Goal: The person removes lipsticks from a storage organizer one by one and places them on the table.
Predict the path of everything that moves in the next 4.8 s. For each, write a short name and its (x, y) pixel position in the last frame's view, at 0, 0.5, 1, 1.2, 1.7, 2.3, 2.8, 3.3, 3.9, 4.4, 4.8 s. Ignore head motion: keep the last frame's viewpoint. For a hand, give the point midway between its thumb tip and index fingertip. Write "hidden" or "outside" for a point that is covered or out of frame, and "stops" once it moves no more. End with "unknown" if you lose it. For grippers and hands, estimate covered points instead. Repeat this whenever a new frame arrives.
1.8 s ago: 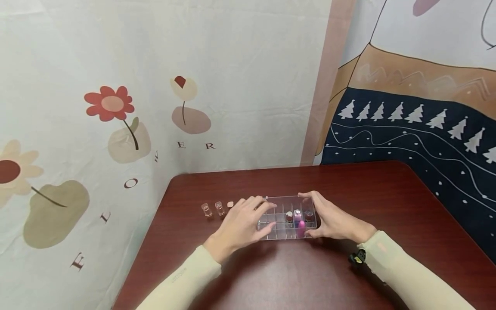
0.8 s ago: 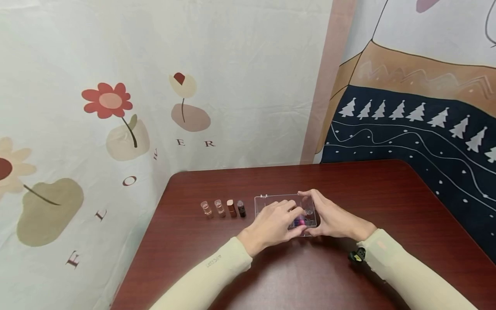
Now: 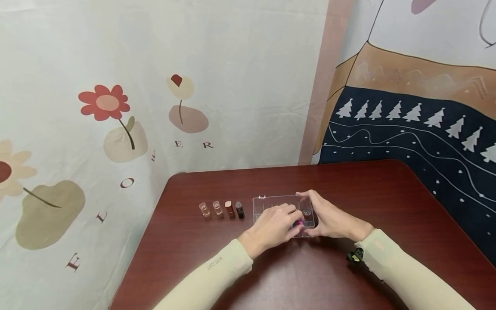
bright pink lipstick: (299, 224) (298, 224) (298, 220) (298, 219) (292, 215) (275, 213) (258, 208) (243, 209) (240, 214) (240, 218) (240, 219)
left hand: (295, 225) (293, 224) (293, 221) (293, 219) (287, 213) (267, 208) (248, 203) (233, 203) (230, 209) (230, 211) (230, 213)

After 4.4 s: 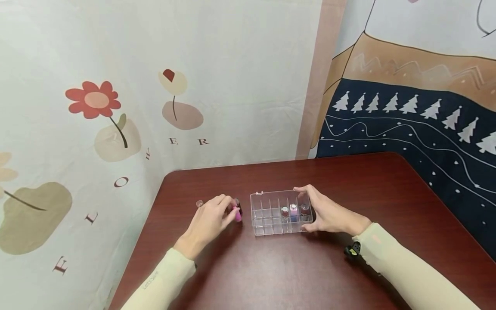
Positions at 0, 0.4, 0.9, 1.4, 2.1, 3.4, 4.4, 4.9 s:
left hand: (227, 209) (228, 211) (228, 212) (238, 206) (272, 207) (280, 212) stops

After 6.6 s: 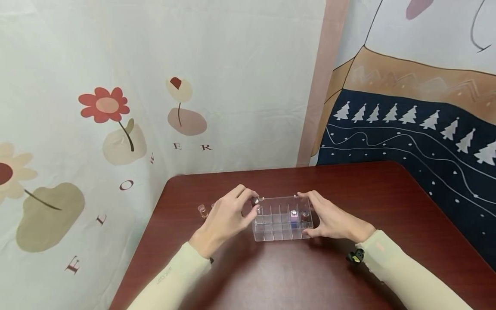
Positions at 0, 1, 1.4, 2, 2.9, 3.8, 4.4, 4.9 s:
brown lipstick with silver top: (256, 205) (226, 209) (228, 219) stops
left hand: (249, 203) (217, 207) (218, 217) (220, 217) (284, 212) (290, 213) stops

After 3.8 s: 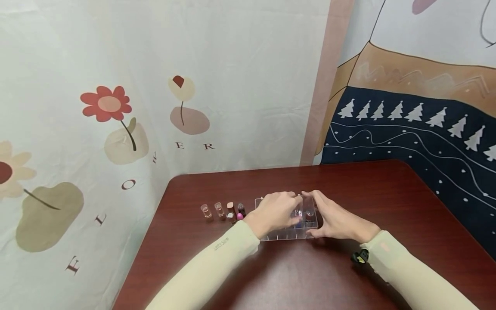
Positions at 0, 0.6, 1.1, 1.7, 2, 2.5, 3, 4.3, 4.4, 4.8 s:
pink and blue gradient lipstick: (298, 215) (298, 216) (298, 215) (298, 214) (298, 213) (297, 211) (292, 208) (269, 206) (265, 206) (254, 205)
left hand: (294, 212) (292, 215) (292, 212) (292, 211) (291, 209) (289, 207) (286, 204) (260, 202) (257, 202) (245, 201)

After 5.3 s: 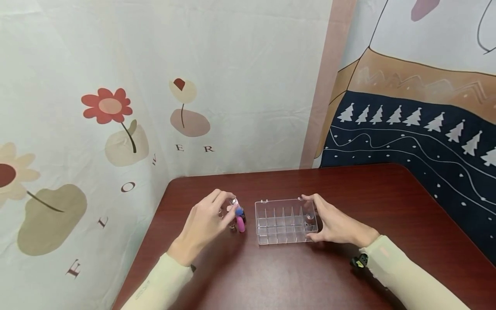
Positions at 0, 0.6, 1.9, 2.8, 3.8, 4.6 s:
pink and blue gradient lipstick: (238, 208) (225, 210) (219, 221) stops
left hand: (227, 204) (214, 208) (208, 219) (208, 222) (220, 212) (260, 209)

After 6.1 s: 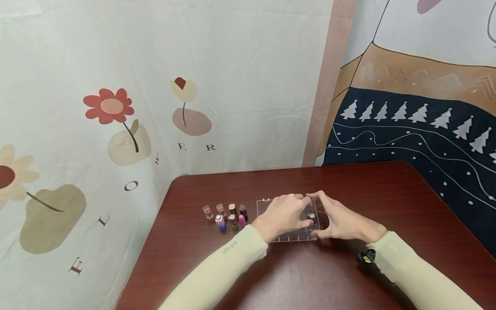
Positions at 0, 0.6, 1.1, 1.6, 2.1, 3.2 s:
dark red lipstick with clear cap: (311, 217) (311, 218) (311, 217) (312, 216) (309, 213) (298, 209)
left hand: (304, 215) (305, 218) (304, 218) (305, 215) (304, 211) (293, 208)

